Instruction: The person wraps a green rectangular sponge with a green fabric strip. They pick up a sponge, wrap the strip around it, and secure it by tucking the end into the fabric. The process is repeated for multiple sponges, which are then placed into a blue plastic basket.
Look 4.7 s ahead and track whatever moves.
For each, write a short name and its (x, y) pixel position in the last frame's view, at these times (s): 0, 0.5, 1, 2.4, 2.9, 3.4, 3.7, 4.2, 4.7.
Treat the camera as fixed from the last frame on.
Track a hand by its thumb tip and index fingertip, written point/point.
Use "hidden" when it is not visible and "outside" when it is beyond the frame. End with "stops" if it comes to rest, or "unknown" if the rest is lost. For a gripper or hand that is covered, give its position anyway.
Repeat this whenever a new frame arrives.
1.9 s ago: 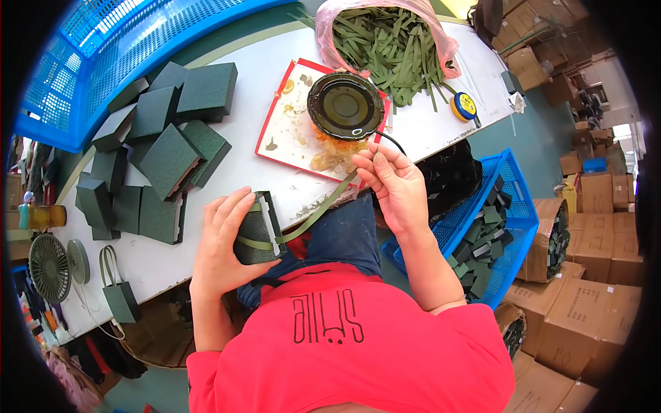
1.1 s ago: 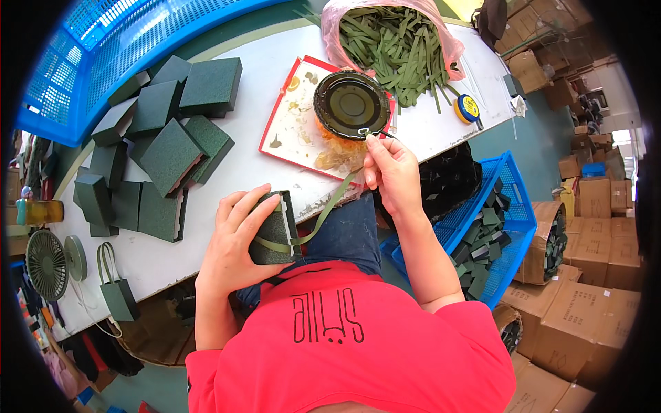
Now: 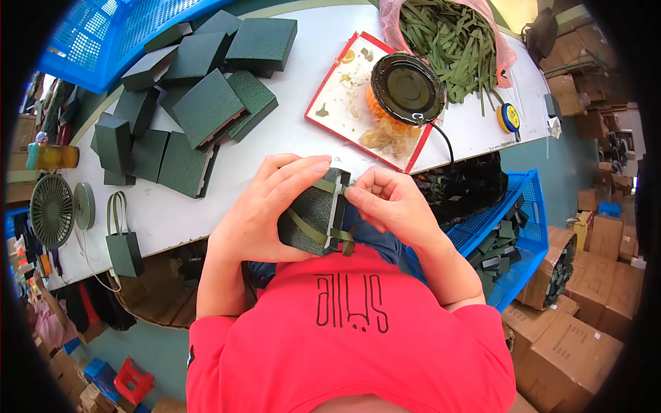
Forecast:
dark green box with ribbon handle: (313, 213) (314, 219) (317, 214) (124, 262) stops
dark green textured box: (187, 165) (187, 165) (187, 165) (187, 165) (187, 165) (243, 165) (244, 165) (274, 175) (285, 172)
dark green textured box: (208, 107) (208, 107) (208, 107) (208, 107) (208, 107) (224, 100) stops
green fabric strip: (348, 237) (352, 231) (360, 226) hidden hidden hidden hidden hidden hidden
green fabric strip: hidden hidden hidden hidden (490, 101) (491, 101) (468, 118) (446, 134) (438, 134)
left hand: (313, 240)/(329, 165) (309, 240)/(340, 181) (312, 237)/(338, 171) (183, 182)/(173, 144) (216, 210)/(190, 137) (247, 189)/(210, 128) (248, 192)/(212, 131) (268, 206)/(248, 142) (281, 200)/(264, 142)
right hand: (350, 192)/(356, 200) (342, 195)/(353, 208) (354, 186)/(345, 207) (480, 138)/(476, 135) (486, 117)/(488, 117) (480, 117)/(484, 120) (482, 136)/(475, 135) (442, 155)/(431, 151) (427, 142)/(414, 136)

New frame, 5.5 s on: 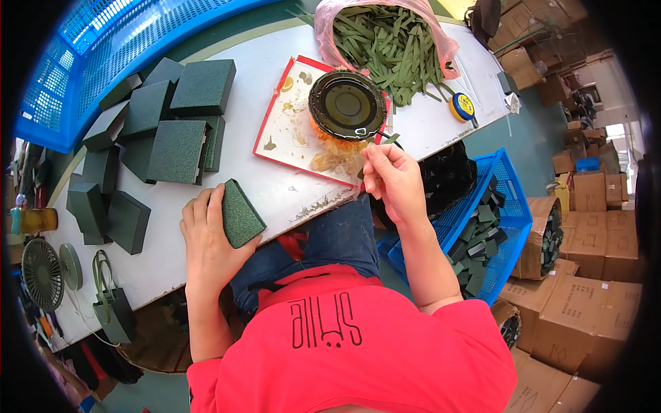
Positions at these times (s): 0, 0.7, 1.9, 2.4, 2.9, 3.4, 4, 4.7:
dark green textured box: (241, 215) (244, 213) (279, 240) (268, 224) (254, 232) (259, 236) (252, 236) (263, 235)
green fabric strip: (384, 144) (382, 143) (324, 210) (310, 223) (323, 222) (332, 228) (328, 215) (322, 211)
left hand: (249, 237)/(221, 185) (252, 237)/(221, 185) (283, 265)/(279, 200) (277, 250)/(258, 183) (267, 264)/(240, 192) (271, 270)/(248, 196) (263, 269)/(242, 199) (271, 266)/(255, 198)
right hand: (373, 146)/(364, 154) (369, 143)/(363, 154) (294, 255)/(315, 264) (316, 264)/(315, 279) (348, 206)/(335, 181) (370, 202)/(359, 177) (382, 159)/(369, 153) (364, 139)/(363, 152)

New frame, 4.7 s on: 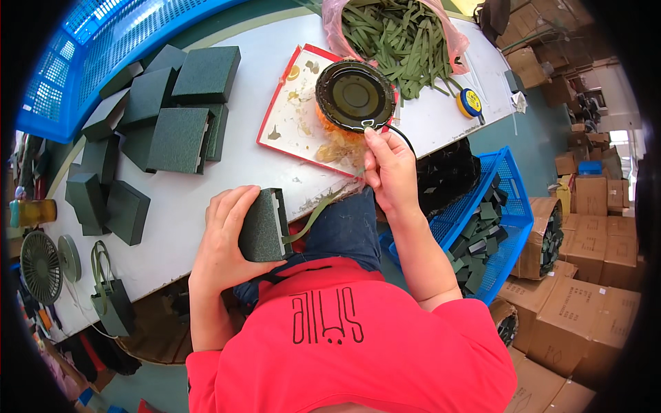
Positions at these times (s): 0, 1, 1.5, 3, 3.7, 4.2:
dark green textured box: (264, 226) (274, 239) (278, 242) (213, 206) (304, 257) (327, 266)
green fabric strip: (325, 203) (311, 260) (313, 253) (201, 208) (302, 246) (329, 257)
green fabric strip: hidden hidden hidden (414, 105) (404, 208) (374, 175)
left hand: (272, 258)/(258, 189) (285, 269)/(274, 193) (281, 264)/(280, 200) (222, 235)/(210, 239) (308, 294)/(320, 209) (319, 311)/(352, 224)
right hand: (371, 131)/(370, 144) (300, 213)/(308, 221) (300, 215)/(312, 226) (417, 112)/(421, 112) (395, 195)/(385, 180) (354, 205)/(348, 198)

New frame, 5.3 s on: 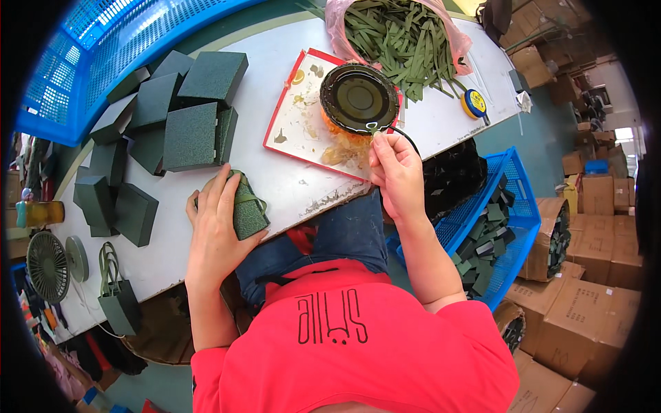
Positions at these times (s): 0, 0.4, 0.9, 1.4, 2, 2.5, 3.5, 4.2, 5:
dark green textured box: (246, 208) (247, 209) (257, 214) (272, 224) (276, 222) (273, 218) (257, 222) (259, 222) (273, 244)
green fabric strip: (251, 200) (249, 203) (256, 209) (276, 215) (281, 215) (276, 211) (256, 218) (258, 218) (276, 238)
green fabric strip: (379, 137) (376, 137) (340, 191) (304, 238) (306, 236) (321, 223) (321, 206) (322, 207) (317, 271)
left hand: (255, 233)/(237, 177) (256, 231)/(234, 198) (276, 247)/(248, 204) (286, 257)/(263, 212) (285, 251)/(268, 211) (291, 245)/(261, 204) (271, 254)/(244, 212) (274, 254)/(247, 212) (288, 279)/(263, 228)
right hand: (380, 135)/(377, 145) (376, 133)/(376, 145) (345, 192)/(348, 198) (297, 244)/(314, 249) (302, 236)/(311, 243) (321, 225)/(303, 223) (382, 143)/(373, 151) (374, 136)/(371, 147) (300, 220)/(310, 228)

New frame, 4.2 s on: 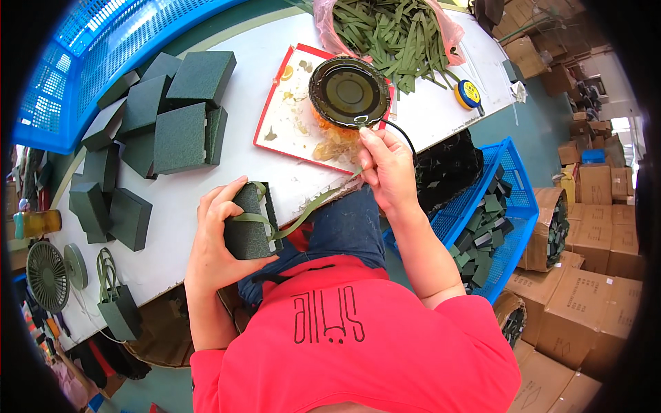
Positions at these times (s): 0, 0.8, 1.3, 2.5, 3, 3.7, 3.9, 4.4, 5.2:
dark green box with ribbon handle: (122, 314) (122, 314) (122, 314) (122, 314) (109, 307) hidden hidden hidden hidden
dark green box with two ribbon handles: (114, 305) (114, 305) (114, 305) (114, 305) (102, 299) hidden hidden hidden hidden
dark green textured box: (252, 222) (266, 244) (277, 244) (245, 234) (123, 309) hidden hidden hidden hidden
dark green textured box: (129, 219) (129, 219) (129, 219) (129, 219) (129, 219) (129, 219) (129, 219) (176, 195) (216, 204)
green fabric strip: (251, 218) (268, 237) (284, 240) (247, 226) hidden hidden hidden hidden hidden
green fabric strip: (315, 204) (311, 269) (314, 249) (304, 207) hidden hidden hidden hidden hidden
left hand: (269, 253)/(239, 212) (283, 278)/(255, 228) (280, 267)/(269, 233) (265, 260)/(234, 196) (113, 292)/(83, 295) (127, 320)/(121, 323) (124, 268)/(109, 265) (201, 211)/(169, 175) (230, 237)/(193, 174)
right hand: (366, 130)/(363, 141) (292, 218)/(303, 226) (298, 218)/(306, 228) (336, 197)/(330, 194) (360, 171)/(358, 166) (389, 148)/(379, 141) (384, 146)/(375, 136) (442, 112)/(438, 108) (446, 122)/(445, 119)

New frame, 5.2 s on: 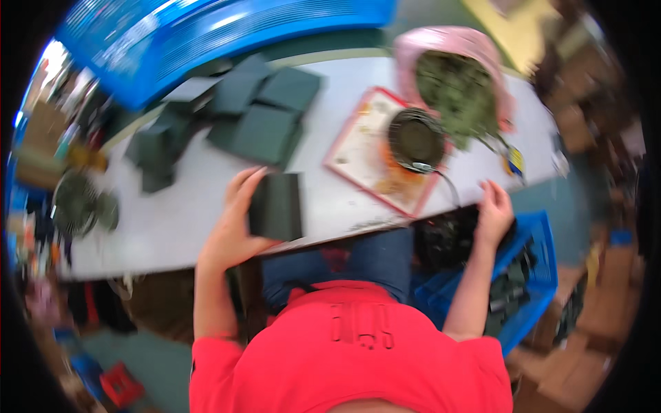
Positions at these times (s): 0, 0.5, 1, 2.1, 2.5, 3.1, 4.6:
dark green textured box: (276, 206) (272, 204) (269, 207) (286, 210) (287, 209) (288, 209) (324, 245)
green fabric strip: hidden (488, 144) (478, 143) (432, 212) (422, 179) (418, 175) (342, 259)
left hand: (278, 239)/(262, 174) (254, 214)/(251, 185) (253, 234)/(269, 197) (283, 230)/(278, 181) (292, 232)/(276, 176) (292, 231)/(277, 176) (321, 268)/(338, 212)
right hand: (488, 183)/(487, 179) (485, 160)/(485, 157) (480, 153)/(483, 156) (426, 217)/(427, 212) (421, 181)/(416, 185) (418, 174)/(419, 185) (334, 261)/(344, 268)

